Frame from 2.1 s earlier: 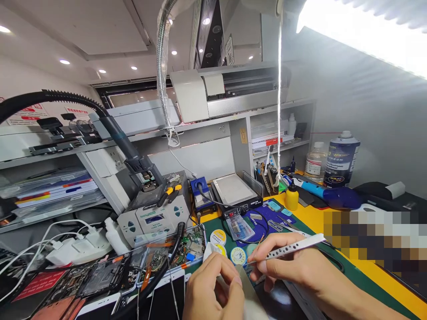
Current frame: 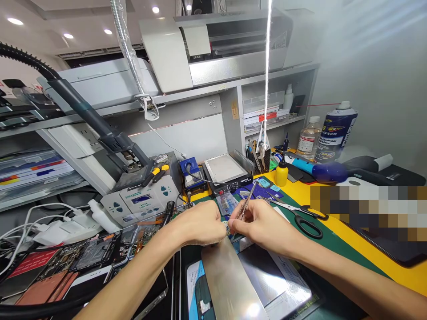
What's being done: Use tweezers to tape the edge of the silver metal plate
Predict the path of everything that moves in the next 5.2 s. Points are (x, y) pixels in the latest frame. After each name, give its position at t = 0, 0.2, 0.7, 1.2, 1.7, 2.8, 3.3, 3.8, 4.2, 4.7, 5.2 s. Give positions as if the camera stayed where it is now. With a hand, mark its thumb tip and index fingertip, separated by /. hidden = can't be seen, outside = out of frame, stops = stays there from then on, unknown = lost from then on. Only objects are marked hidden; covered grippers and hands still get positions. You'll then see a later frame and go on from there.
perforated metal tweezers: (244, 207) (244, 206) (243, 207) (244, 207) (244, 208) (249, 210) (253, 211) (250, 203) (258, 194) (245, 208) (245, 215)
silver metal plate: (230, 284) (231, 285) (230, 284) (230, 284) (230, 283) (224, 287) (222, 286) (224, 286) (221, 281) (214, 282) (215, 286)
left hand: (221, 234)/(209, 235) (220, 233)/(210, 236) (220, 238)/(210, 236) (214, 241)/(207, 243) (215, 233)/(215, 245) (216, 241)/(216, 249) (216, 241)/(214, 251) (218, 238)/(215, 250) (215, 229)/(212, 246) (215, 237)/(213, 255) (223, 247)/(219, 265)
right hand: (235, 224)/(232, 229) (235, 223)/(232, 228) (234, 224)/(232, 230) (233, 226)/(233, 231) (232, 225)/(232, 229) (230, 224)/(232, 231) (233, 225)/(236, 235) (241, 212)/(259, 223) (245, 194)/(247, 209) (229, 213)/(235, 224) (228, 227)/(237, 233)

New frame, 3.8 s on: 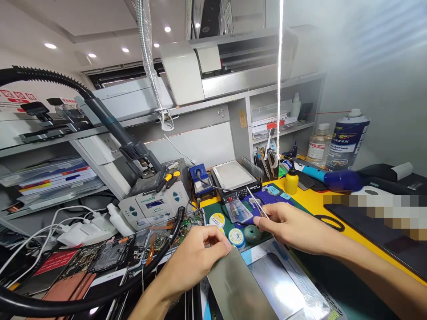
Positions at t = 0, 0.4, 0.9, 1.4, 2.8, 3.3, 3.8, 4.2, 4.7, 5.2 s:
perforated metal tweezers: (262, 211) (270, 202) (258, 215) (258, 222) (261, 222) (263, 221) (262, 220) (264, 219) stops
silver metal plate: (239, 293) (236, 287) (231, 288) (232, 291) (236, 292) (239, 290) (236, 289) (241, 288) (247, 283) (249, 283)
left hand: (231, 244)/(229, 256) (229, 236)/(226, 252) (231, 243)/(228, 261) (239, 253)/(234, 271) (238, 252)/(238, 272) (234, 257)/(234, 265) (229, 248)/(230, 267) (226, 254)/(231, 267) stops
right hand: (253, 220)/(271, 231) (257, 202)/(259, 217) (243, 219)/(249, 231) (243, 234)/(251, 240) (246, 235)/(255, 239) (246, 229)/(255, 237) (244, 226)/(255, 237) (245, 230)/(254, 235) (245, 228)/(255, 234) (245, 226)/(254, 234)

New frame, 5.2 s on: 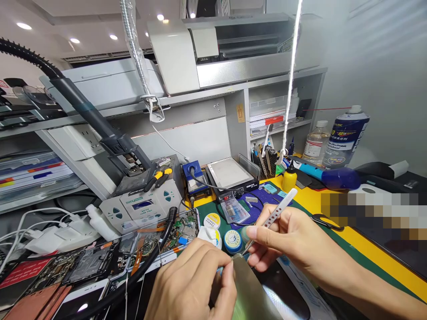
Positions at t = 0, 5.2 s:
left hand: (222, 267)/(230, 277) (224, 266)/(233, 263)
right hand: (246, 232)/(255, 240) (243, 238)/(245, 247)

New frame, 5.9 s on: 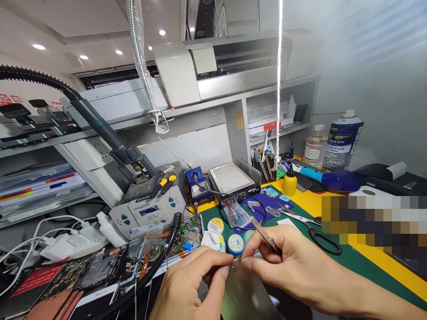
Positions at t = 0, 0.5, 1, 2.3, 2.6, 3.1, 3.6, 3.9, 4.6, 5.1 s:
perforated metal tweezers: (266, 236) (263, 220) (279, 211) (262, 229) (262, 229) (262, 229) (263, 230) (263, 229) (263, 231) (261, 232)
silver metal plate: (246, 298) hidden hidden (253, 314) stops
right hand: (246, 260)/(249, 274) (256, 233)/(254, 239) (267, 195)/(261, 219) (250, 238)/(250, 248) (251, 238)/(254, 249) (251, 238)/(257, 249) (250, 240)/(255, 253) (250, 236)/(249, 244) (250, 242)/(256, 253) (250, 244)/(252, 255)

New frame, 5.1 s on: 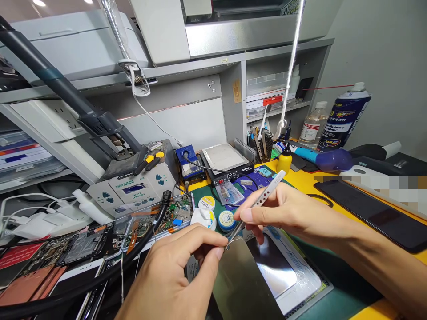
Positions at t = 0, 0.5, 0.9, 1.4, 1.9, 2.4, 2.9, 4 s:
left hand: (220, 248)/(228, 256) (221, 249)/(226, 255) (220, 248)/(225, 253) (222, 248)/(227, 253) (220, 248)/(227, 253) (221, 247)/(227, 253) (222, 249)/(228, 254) (222, 247)/(228, 247)

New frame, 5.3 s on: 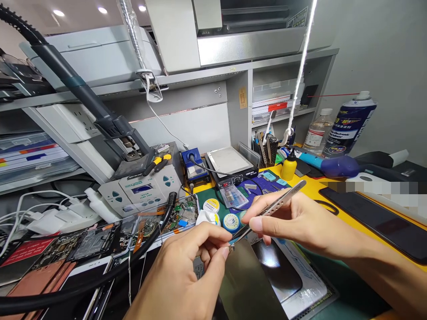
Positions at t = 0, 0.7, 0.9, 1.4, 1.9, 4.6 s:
perforated metal tweezers: (267, 213) (270, 211) (271, 211) (273, 210) (287, 192) (317, 158)
silver metal plate: (246, 288) (245, 286) (245, 286) (245, 285) (243, 283) (247, 298)
left hand: (229, 248)/(235, 252) (231, 248)/(236, 247) (230, 247)/(237, 244) (230, 248)/(236, 245) (229, 241)/(230, 242) unknown
right hand: (251, 224)/(247, 227) (256, 221)/(252, 225) (257, 222)/(252, 224) (258, 219)/(255, 223) (270, 198)/(268, 207) (285, 162)/(286, 173)

